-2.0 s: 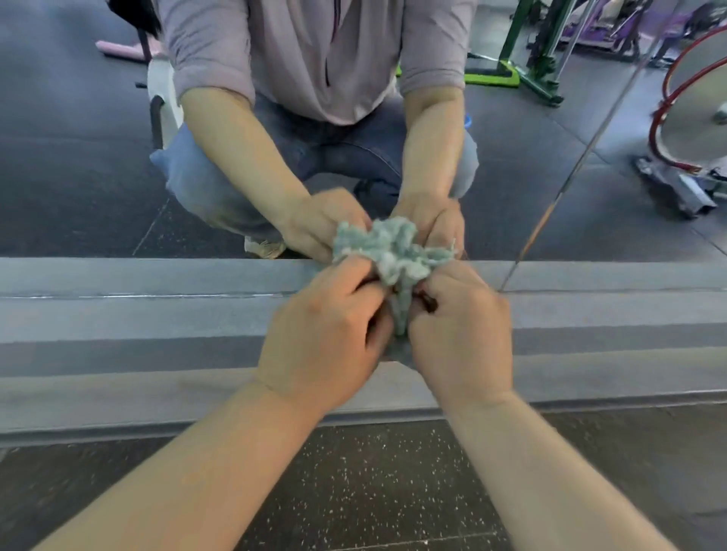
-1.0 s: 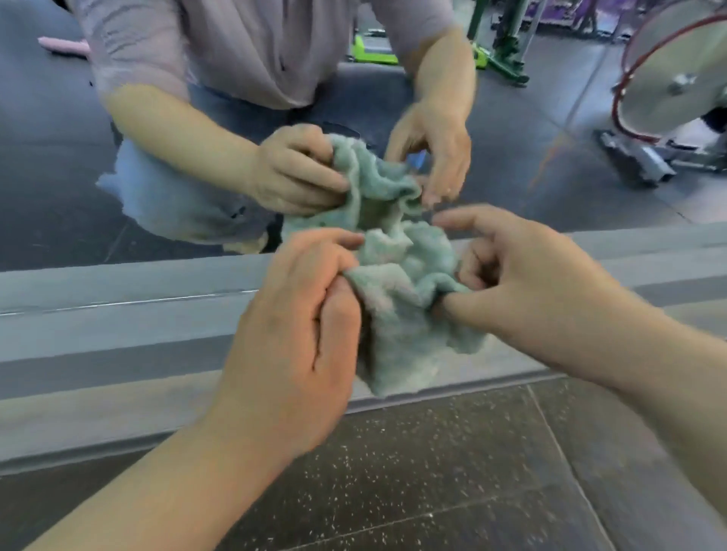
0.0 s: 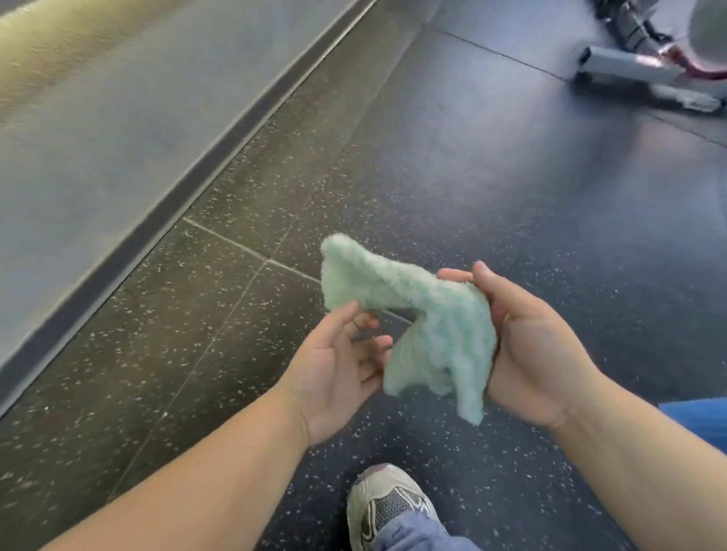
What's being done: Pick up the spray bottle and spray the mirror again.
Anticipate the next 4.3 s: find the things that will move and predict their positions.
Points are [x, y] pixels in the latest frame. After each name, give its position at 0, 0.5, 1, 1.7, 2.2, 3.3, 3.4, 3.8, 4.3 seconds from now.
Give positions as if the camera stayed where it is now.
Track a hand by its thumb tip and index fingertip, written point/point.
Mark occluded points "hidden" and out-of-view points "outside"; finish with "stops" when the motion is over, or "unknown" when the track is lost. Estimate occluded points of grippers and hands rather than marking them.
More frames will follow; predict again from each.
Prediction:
green striped cloth: [432, 324] [489, 378] [675, 484] [642, 517] [633, 518] [633, 518] [633, 518] [633, 518] hidden
left hand: [367, 303]/[386, 330] [430, 313]/[450, 327] [513, 357]/[457, 317] [525, 395]/[529, 407] [524, 417]/[496, 391] outside unknown
right hand: [466, 270]/[429, 278] [526, 363]/[518, 308] outside [654, 534]/[668, 549] [615, 451]/[643, 431] unknown

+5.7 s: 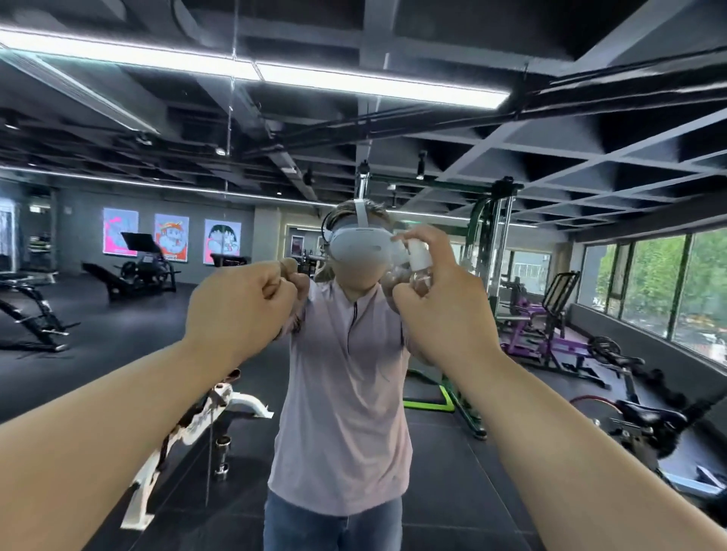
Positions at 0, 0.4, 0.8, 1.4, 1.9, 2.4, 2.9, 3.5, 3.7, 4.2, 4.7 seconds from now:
small clear spray bottle: [420, 270] [409, 121] outside [551, 37] [577, 1] [575, 38] [719, 115] outside outside outside outside
left hand: [278, 277]/[256, 298] [288, 175]/[256, 184] [322, 78]/[299, 94] [566, 4]/outside outside [577, 57]/[597, 8] [714, 126]/outside outside outside outside outside
right hand: [407, 284]/[401, 227] [397, 139]/[401, 74] [428, 26]/outside [520, 79]/outside [560, 86]/outside [693, 98]/outside outside outside outside outside outside

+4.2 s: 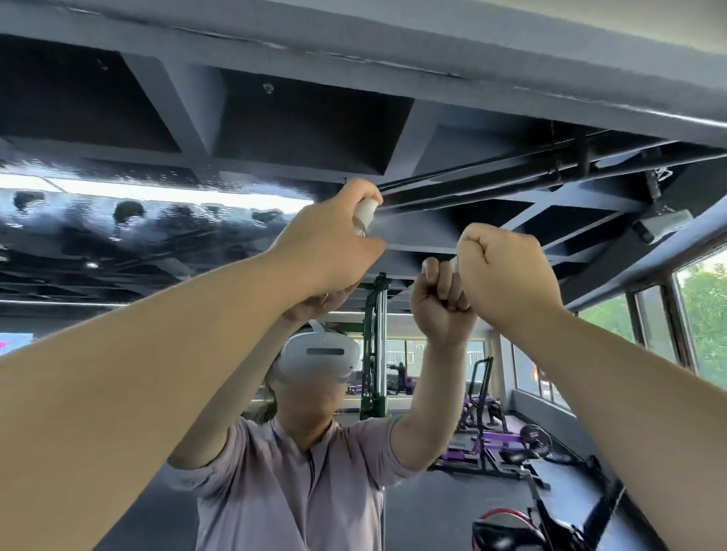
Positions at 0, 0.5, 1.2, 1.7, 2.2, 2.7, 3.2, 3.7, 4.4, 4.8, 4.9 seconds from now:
small clear spray bottle: [362, 218] [573, 233] outside outside outside outside [709, 401] hidden hidden hidden outside
left hand: [369, 232]/[376, 195] [580, 244]/[584, 210] outside outside outside outside [660, 434]/[703, 442] outside unknown
right hand: [475, 245]/[465, 268] [700, 250]/[706, 271] outside outside outside outside [714, 357]/[708, 435] [363, 469]/[379, 500] outside outside unknown

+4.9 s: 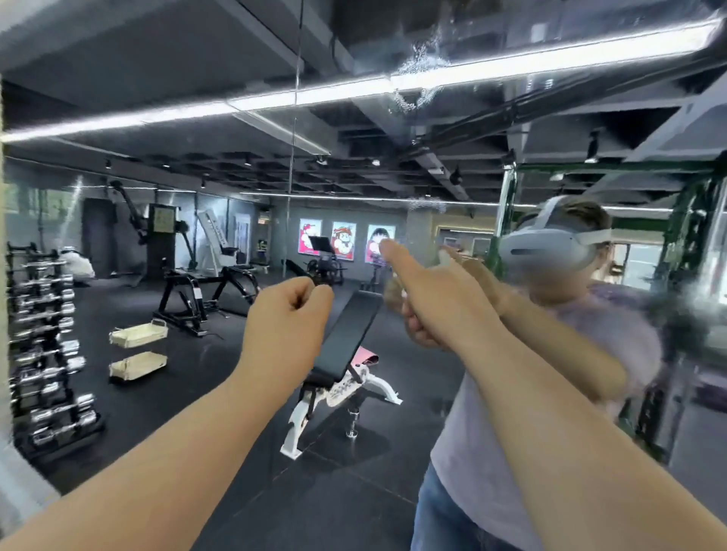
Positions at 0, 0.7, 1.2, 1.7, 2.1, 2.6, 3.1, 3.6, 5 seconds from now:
small clear spray bottle: [406, 295] [403, 459] outside outside outside hidden hidden hidden hidden
left hand: [318, 289]/[296, 315] [328, 367]/[298, 384] outside outside outside unknown
right hand: [381, 244]/[397, 302] [431, 391]/[396, 450] outside outside outside unknown

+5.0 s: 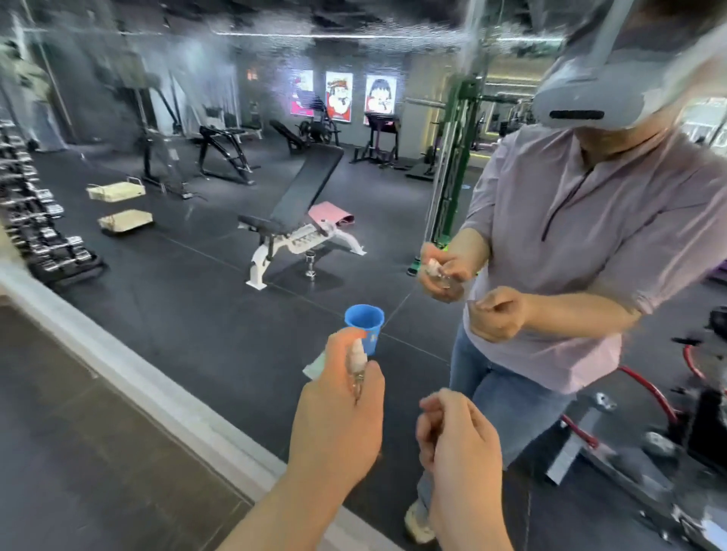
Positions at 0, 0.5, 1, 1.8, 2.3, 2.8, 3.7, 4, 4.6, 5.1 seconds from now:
small clear spray bottle: [358, 375] [207, 267] [76, 225] [85, 293] [89, 325] [222, 412] outside outside outside outside
left hand: [370, 361]/[374, 337] [192, 247]/[212, 236] [91, 229]/[104, 220] [47, 244]/[51, 242] [76, 286]/[81, 288] [189, 341]/[195, 347] [479, 480]/[484, 501] outside outside outside
right hand: [436, 395]/[420, 411] [217, 257]/[204, 268] [125, 221]/[109, 255] [112, 278]/[88, 302] [163, 328]/[131, 345] [286, 408]/[255, 422] outside outside outside outside

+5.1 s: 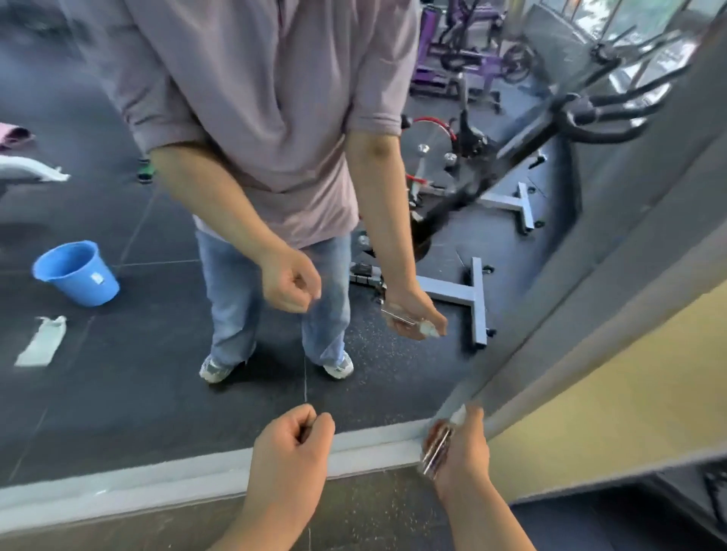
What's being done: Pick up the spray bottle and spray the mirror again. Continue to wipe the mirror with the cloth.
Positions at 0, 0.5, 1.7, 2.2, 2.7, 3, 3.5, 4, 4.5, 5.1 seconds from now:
small clear spray bottle: [440, 446] outside hidden outside outside outside outside hidden hidden hidden
left hand: [335, 420]/[310, 445] outside unknown
right hand: [469, 408]/[446, 429] outside outside outside outside outside outside unknown

